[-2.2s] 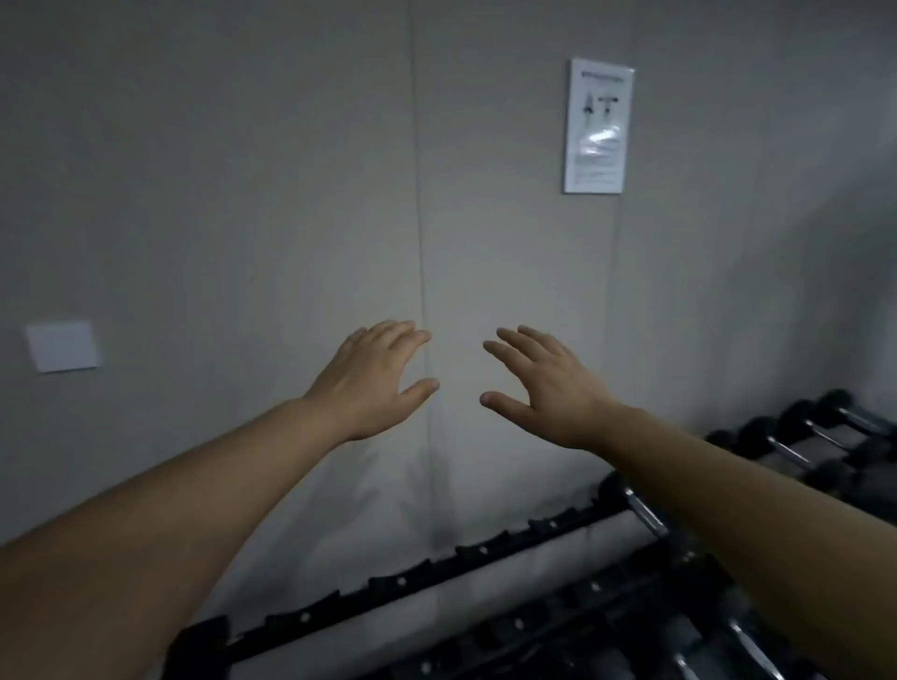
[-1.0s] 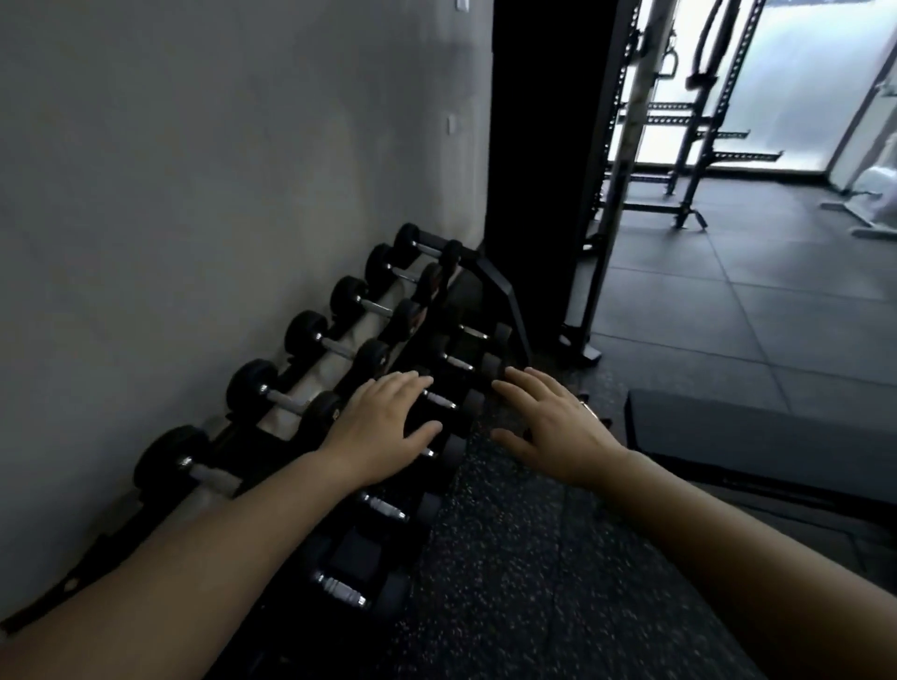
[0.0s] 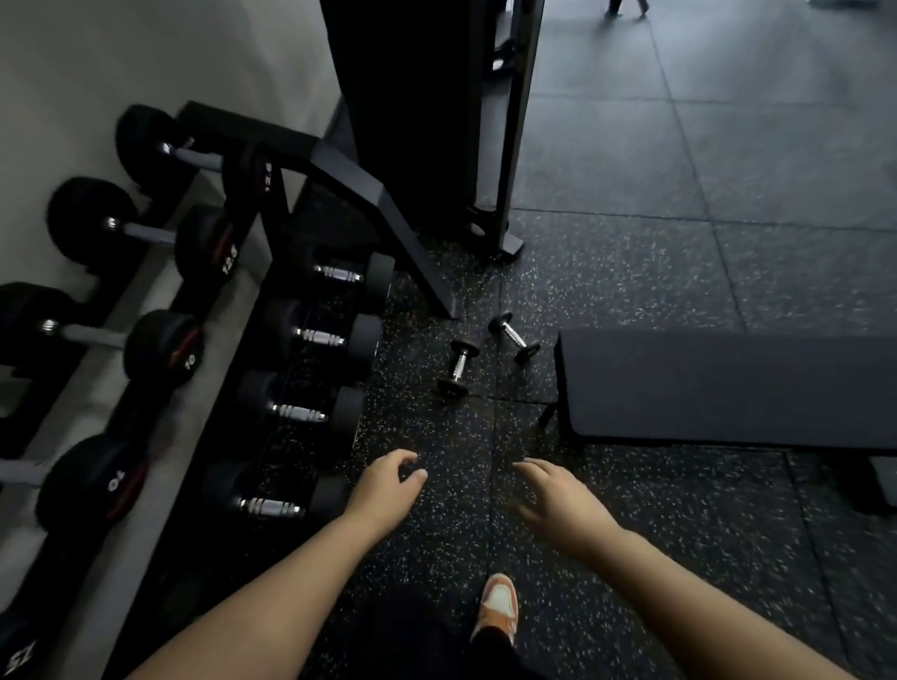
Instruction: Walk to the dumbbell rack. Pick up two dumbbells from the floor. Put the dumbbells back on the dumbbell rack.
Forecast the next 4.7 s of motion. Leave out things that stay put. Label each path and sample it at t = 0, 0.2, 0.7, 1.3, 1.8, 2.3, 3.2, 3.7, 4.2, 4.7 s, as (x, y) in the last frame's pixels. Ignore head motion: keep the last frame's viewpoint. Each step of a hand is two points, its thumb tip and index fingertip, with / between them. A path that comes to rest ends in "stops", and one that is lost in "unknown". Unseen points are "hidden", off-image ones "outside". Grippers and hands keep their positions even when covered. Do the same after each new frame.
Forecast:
small black dumbbell with chrome handle: (458, 367) (458, 367) (458, 367) (462, 367) (461, 362) (442, 318) (359, 528) outside hidden hidden
small black dumbbell with chrome handle: (514, 336) (514, 336) (514, 336) (514, 333) (512, 340) (493, 298) (409, 393) outside hidden hidden
left hand: (425, 469)/(418, 456) (428, 420)/(423, 416) (451, 356)/(445, 358) (474, 357)/(459, 363) (467, 349)/(463, 360) (443, 300)/(442, 314) (301, 497)/(330, 514) outside unknown
right hand: (513, 502)/(514, 461) (515, 444)/(516, 417) (499, 357)/(501, 349) (493, 339)/(505, 327) (495, 330)/(501, 331) (478, 281)/(484, 286) (359, 398)/(364, 381) outside unknown

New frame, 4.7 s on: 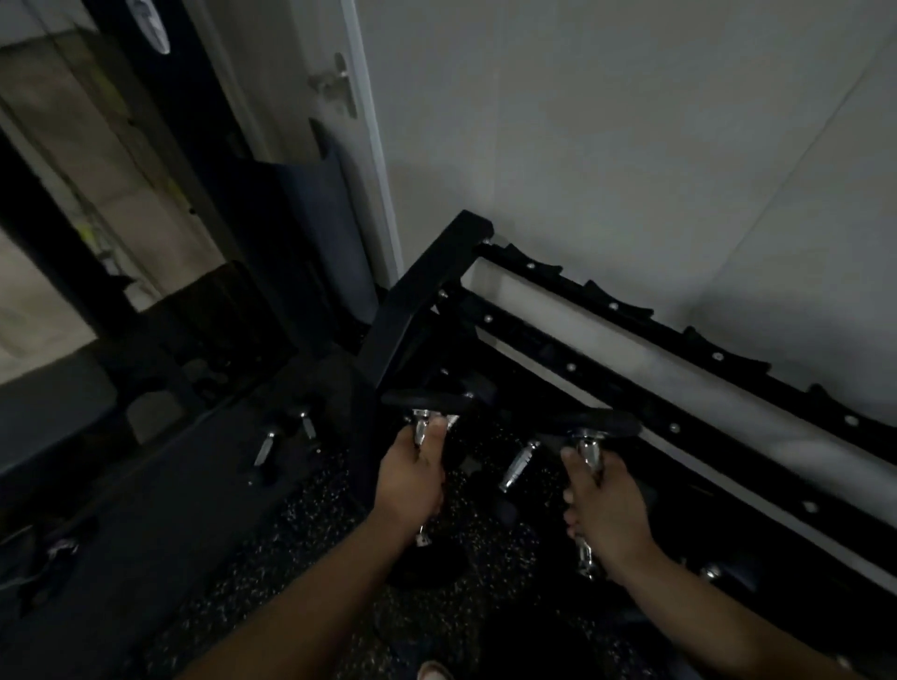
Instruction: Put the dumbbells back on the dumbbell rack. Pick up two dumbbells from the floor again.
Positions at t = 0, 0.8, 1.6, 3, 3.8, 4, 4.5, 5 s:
small black dumbbell with chrome handle: (423, 480) (495, 284) (511, 285) (511, 272) stops
small black dumbbell with chrome handle: (589, 505) (586, 323) (594, 324) stops
left hand: (440, 417)/(437, 446) (520, 251)/(510, 274) (534, 251)/(524, 277) (316, 328)/(316, 331) (230, 437)/(227, 443) (255, 445)/(248, 449) (283, 436)/(271, 441) (277, 434)/(269, 443)
right hand: (565, 449)/(570, 464) (589, 292)/(590, 307) (599, 294)/(602, 308) (396, 339)/(421, 337) (260, 443)/(283, 438) (279, 447)/(297, 444) (298, 428)/(312, 419) (296, 421)/(310, 427)

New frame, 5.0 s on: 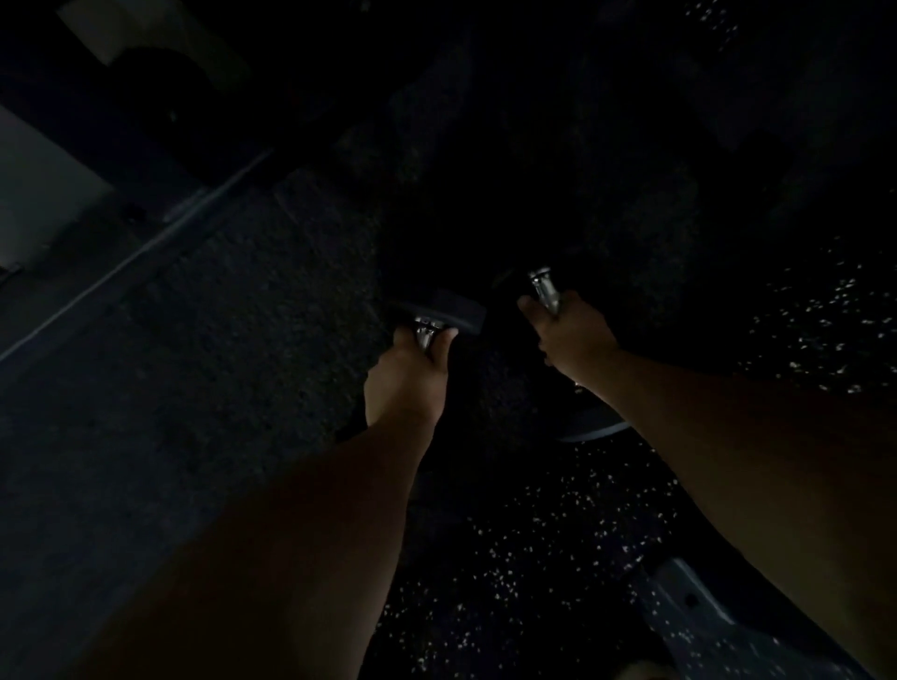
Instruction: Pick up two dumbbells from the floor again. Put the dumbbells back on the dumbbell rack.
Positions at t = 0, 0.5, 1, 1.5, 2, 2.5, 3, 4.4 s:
thicker black dumbbell with chrome handle: (416, 379) (416, 383) (400, 475) outside hidden hidden hidden hidden
thicker black dumbbell with chrome handle: (562, 329) (579, 393) (660, 572) hidden hidden hidden hidden hidden
left hand: (448, 328)/(412, 342) (446, 329)/(410, 344) (443, 406)/(409, 425) unknown
right hand: (514, 296)/(538, 313) (534, 355)/(559, 373) (614, 491)/(627, 514) unknown

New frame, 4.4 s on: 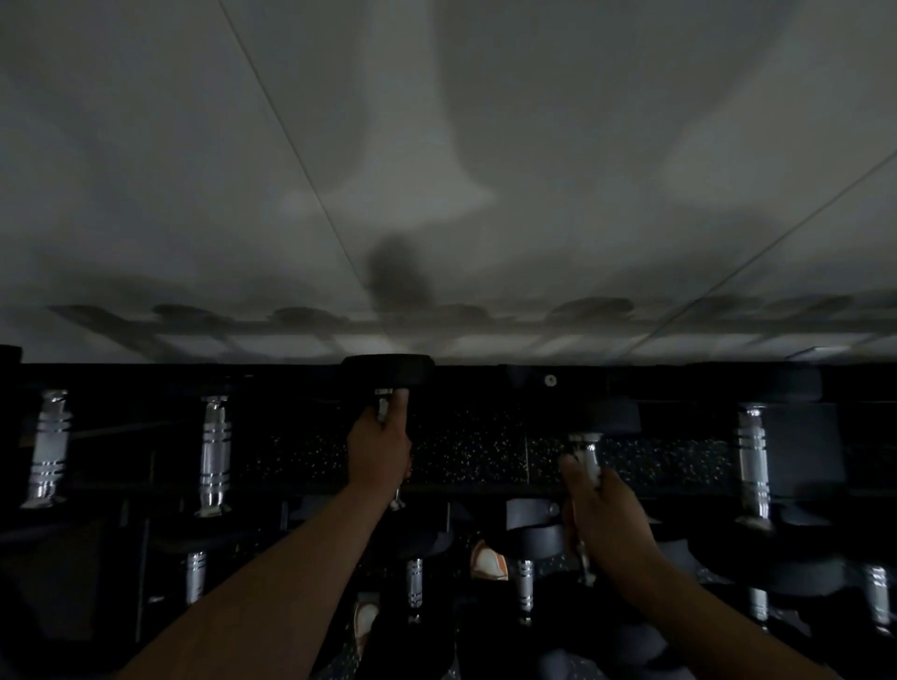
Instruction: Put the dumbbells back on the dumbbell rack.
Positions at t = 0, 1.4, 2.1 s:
thicker black dumbbell with chrome handle: (390, 449) (390, 450) (377, 471)
thicker black dumbbell with chrome handle: (587, 508) (563, 455) (562, 466)
left hand: (402, 388)/(405, 424) (400, 386)/(395, 417) (359, 448)/(365, 476)
right hand: (565, 459)/(568, 494) (539, 413)/(549, 435) (516, 470)/(557, 444)

